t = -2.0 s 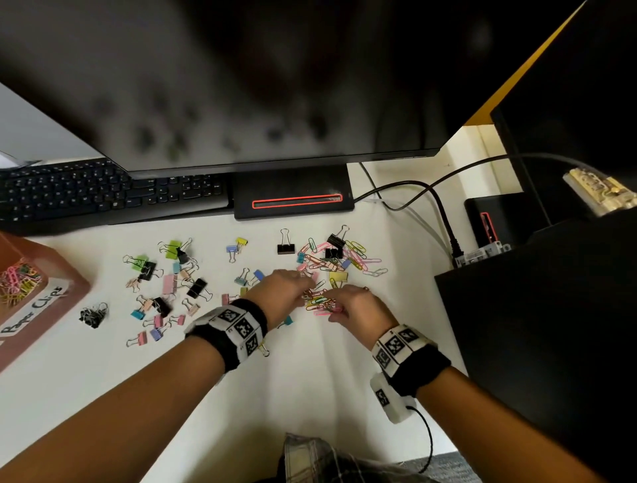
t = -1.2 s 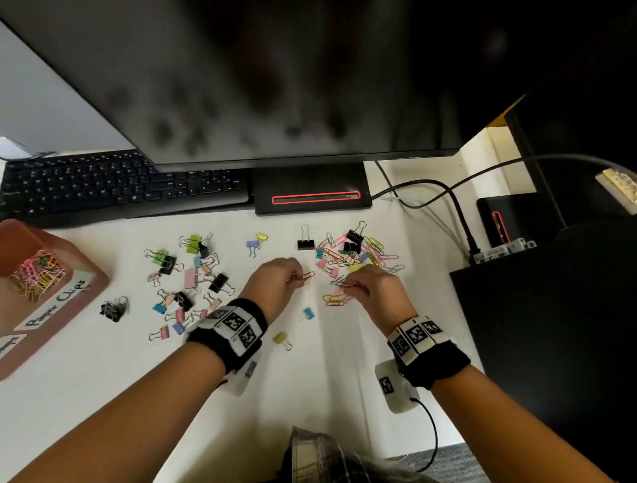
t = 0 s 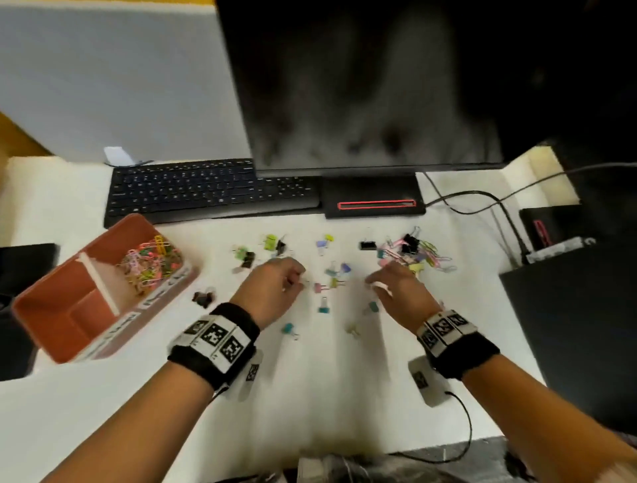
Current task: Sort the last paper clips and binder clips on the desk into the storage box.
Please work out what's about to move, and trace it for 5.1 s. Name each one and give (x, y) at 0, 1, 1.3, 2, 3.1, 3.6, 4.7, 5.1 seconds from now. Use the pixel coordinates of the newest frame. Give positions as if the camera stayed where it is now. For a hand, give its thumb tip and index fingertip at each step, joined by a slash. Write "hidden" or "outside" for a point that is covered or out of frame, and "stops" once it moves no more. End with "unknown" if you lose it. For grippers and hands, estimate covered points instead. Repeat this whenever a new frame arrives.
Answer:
bunch of yellow paper clips: hidden (401, 294) (408, 285) (410, 285) (157, 246) hidden hidden hidden
bunch of pink paper clips: hidden (425, 295) (436, 277) (424, 259) (209, 248) hidden hidden hidden
black binder clip: (367, 245) (367, 245) (367, 245) (367, 245) (367, 245) (367, 245) (373, 248) (346, 256)
pair of black binder clips: (410, 244) (410, 244) (410, 244) (410, 244) (410, 244) (410, 244) (412, 244) (443, 239)
left hand: (300, 282)/(305, 272) (398, 294)/(396, 291) (403, 287)/(401, 286) (409, 282)/(405, 281) (160, 258)/(157, 260) (155, 254)/(159, 246) (386, 256)/(385, 251) (353, 256)/(355, 248)
right hand: (376, 289)/(367, 284) (436, 304)/(429, 289) (442, 278)/(437, 275) (433, 264)/(427, 260) (217, 254)/(209, 250) (226, 257)/(219, 249) (407, 248)/(409, 236) (434, 240)/(444, 232)

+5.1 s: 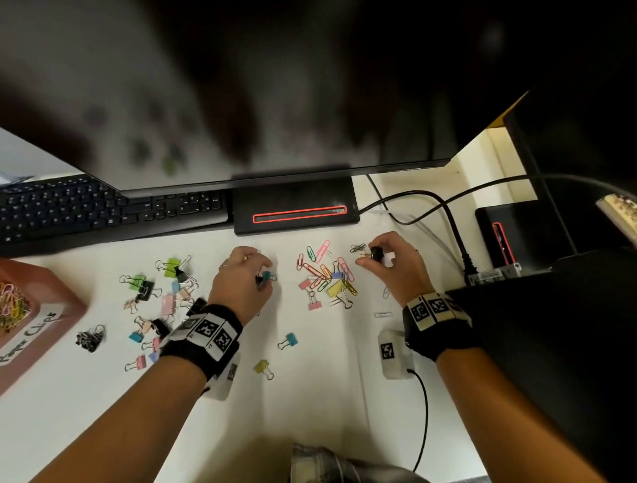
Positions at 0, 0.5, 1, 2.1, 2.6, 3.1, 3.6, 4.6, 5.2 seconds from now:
black binder clip: (261, 280) (245, 281) stops
pair of black binder clips: (376, 254) (377, 248) (389, 251) stops
green paper clip: (311, 253) hidden hidden (301, 269) (291, 263) (286, 269) (136, 270) hidden hidden
left hand: (266, 281)/(270, 270) (319, 281)/(311, 252) (299, 268)/(308, 266) (288, 271)/(300, 257) (284, 265)/(287, 261) (276, 271)/(279, 272) (134, 278)/(130, 280) (116, 304)/(125, 294) (302, 300)/(295, 291)
right hand: (356, 260)/(371, 248) (373, 260)/(380, 238) (353, 266)/(347, 261) (324, 269)/(314, 268) (311, 288)/(303, 275) (310, 279)/(308, 274) (286, 280)/(285, 276) (207, 300)/(201, 295) (381, 319)/(382, 315)

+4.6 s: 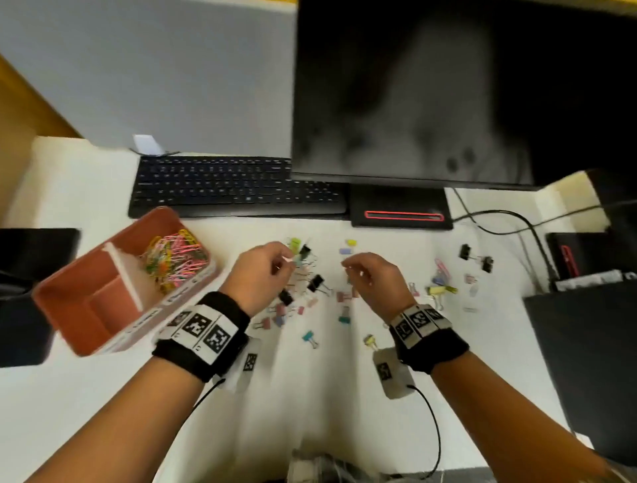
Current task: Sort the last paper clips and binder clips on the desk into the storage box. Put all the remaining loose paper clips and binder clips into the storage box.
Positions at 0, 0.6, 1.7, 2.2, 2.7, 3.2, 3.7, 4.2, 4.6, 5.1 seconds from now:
red paper clip: hidden (404, 284) hidden (434, 270) hidden hidden hidden hidden hidden hidden
large pink paper clip: (442, 268) (442, 268) (442, 268) (442, 268) (450, 274) (437, 266) (344, 268) (150, 260) hidden hidden
yellow and white paper clips: hidden (451, 289) (455, 296) (468, 296) (457, 296) (458, 296) (459, 309) (266, 251) hidden hidden
black binder clip: (286, 297) (286, 297) (286, 297) (286, 297) (286, 297) (286, 297) (286, 297) (286, 297) (294, 301) (303, 306)
left hand: (293, 261)/(295, 255) (406, 288)/(398, 280) (433, 291)/(426, 290) (431, 269)/(435, 261) (442, 263)/(441, 265) (425, 265)/(425, 267) (339, 278)/(338, 278) (157, 269)/(150, 267) (143, 262)/(146, 244) (244, 323)/(242, 288)
right hand: (351, 271)/(344, 267) (472, 314)/(472, 311) (466, 301)/(461, 297) (472, 305)/(472, 285) (462, 298)/(457, 291) (461, 297)/(459, 292) (462, 309)/(457, 310) (267, 254)/(261, 252) (157, 256)/(155, 231) (283, 340)/(278, 308)

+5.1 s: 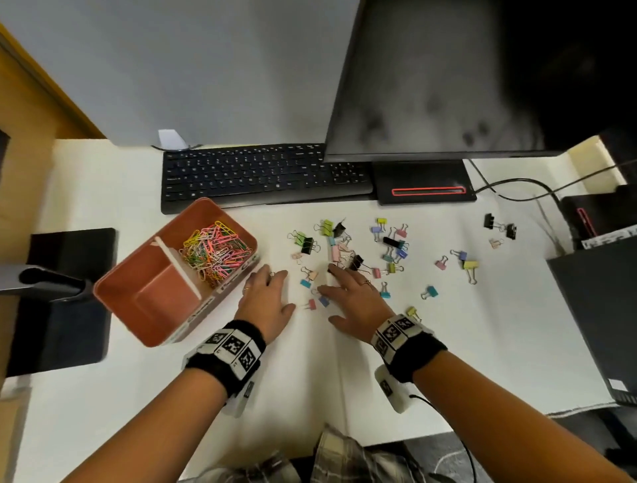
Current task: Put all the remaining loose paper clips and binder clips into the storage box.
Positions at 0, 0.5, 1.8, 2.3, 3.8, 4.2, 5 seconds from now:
clump of black binder clips: (273, 290) (278, 296) (143, 293) stops
black binder clip: (341, 285) (348, 290) (172, 319) stops
green and black binder clips: (304, 242) (304, 242) (304, 242) (305, 255) (170, 275) stops
bunch of green and black binder clips: (332, 229) (332, 229) (332, 229) (334, 239) (187, 291) stops
teal binder clip: (306, 283) (306, 283) (306, 283) (306, 283) (306, 283) (299, 287) (283, 296)
large pink binder clip: (335, 253) (335, 253) hidden hidden hidden hidden (316, 279)
left hand: (292, 305)/(284, 273) (280, 299)/(289, 290) (311, 261)/(301, 226) (307, 262)/(309, 246) (304, 306)/(309, 270) (312, 292)/(322, 281) (294, 299)/(297, 292)
right hand: (332, 318)/(321, 289) (343, 298)/(343, 285) (325, 248)/(321, 205) (330, 251)/(328, 251) (350, 298)/(355, 255) (345, 278)/(339, 262) (313, 282)/(306, 278)

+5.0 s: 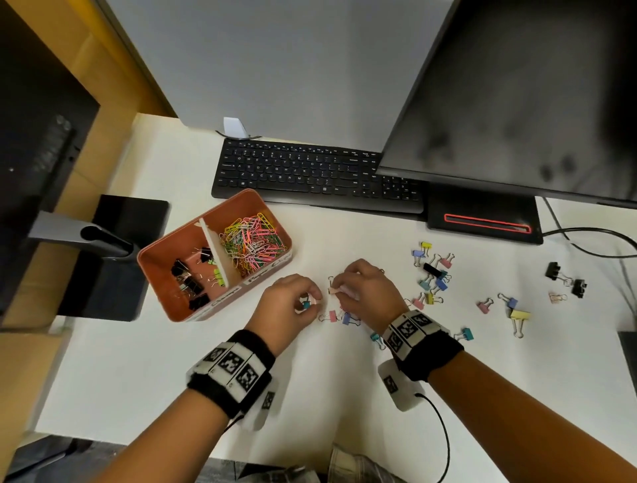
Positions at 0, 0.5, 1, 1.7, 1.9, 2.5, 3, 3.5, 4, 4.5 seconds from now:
large pink binder clip: (343, 291) (280, 282) (204, 272) (204, 272) (204, 272) hidden hidden hidden hidden hidden
lavender-blue binder clip: (347, 319) (347, 319) (347, 319) (340, 312) (335, 310) (171, 260) hidden hidden hidden hidden
black binder clip: hidden (391, 317) (391, 317) (380, 313) (381, 312) (194, 265) hidden hidden hidden hidden
teal binder clip: (375, 338) (375, 338) (375, 338) (302, 309) (278, 300) (193, 267) hidden hidden hidden hidden
teal binder clip: (466, 334) (466, 334) (466, 334) (466, 334) (466, 334) (466, 334) (466, 334) (459, 332) (453, 330) (445, 329)
left hand: (315, 308)/(320, 302) (148, 253)/(163, 240) (334, 332)/(345, 292) (339, 320)/(345, 304) (336, 318)/(340, 303) (158, 259)/(165, 246) (280, 306)/(286, 290) (350, 315)/(362, 307) (347, 316)/(358, 303) (376, 317)/(381, 303)
right hand: (339, 294)/(333, 289) (199, 306)/(188, 277) (384, 345)/(390, 298) (369, 315)/(368, 308) (368, 314)/(368, 310) (179, 279)/(179, 259) (360, 318)/(363, 289) (434, 354)/(431, 343) (462, 337)/(457, 324) (448, 335)/(441, 325)

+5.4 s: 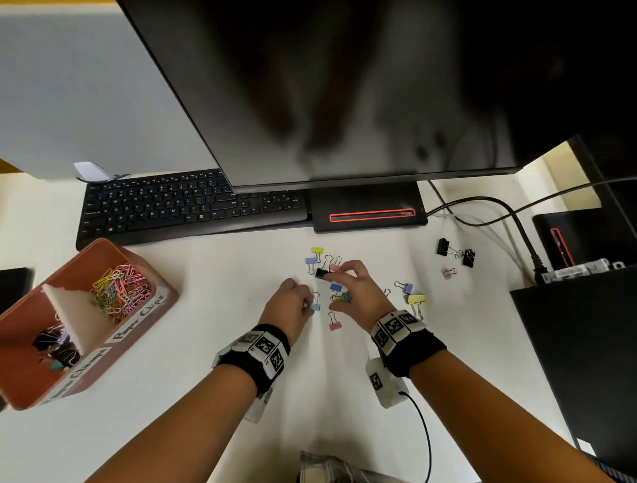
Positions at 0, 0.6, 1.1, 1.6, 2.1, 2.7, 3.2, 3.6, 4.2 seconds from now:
black binder clip: (322, 274) (310, 300) (306, 300) (306, 300) (306, 300) (293, 304) (325, 330) (299, 320) (259, 317)
light blue binder clip: (315, 306) (293, 319) (37, 344) hidden hidden hidden hidden hidden hidden
small pink binder clip: (334, 325) (334, 325) (334, 325) (334, 325) (334, 325) (334, 325) (320, 323) (309, 321) (271, 314)
blue binder clip: (335, 287) (335, 287) (335, 287) (335, 287) (335, 287) (337, 293) (344, 302) (338, 310) (336, 278)
left hand: (310, 308)/(310, 306) (288, 326)/(284, 321) (38, 353)/(24, 357) (82, 333)/(93, 332) (299, 312)/(307, 278) (296, 306)/(304, 280) (331, 337)/(337, 327) (307, 325)/(309, 323) (270, 320)/(272, 318)
right hand: (333, 306)/(325, 278) (326, 300)/(315, 296) (54, 347)/(47, 350) (179, 334)/(173, 314) (318, 335)/(320, 291) (340, 306)/(329, 285) (346, 312)/(336, 295) (342, 316)/(329, 303) (332, 285)/(329, 272)

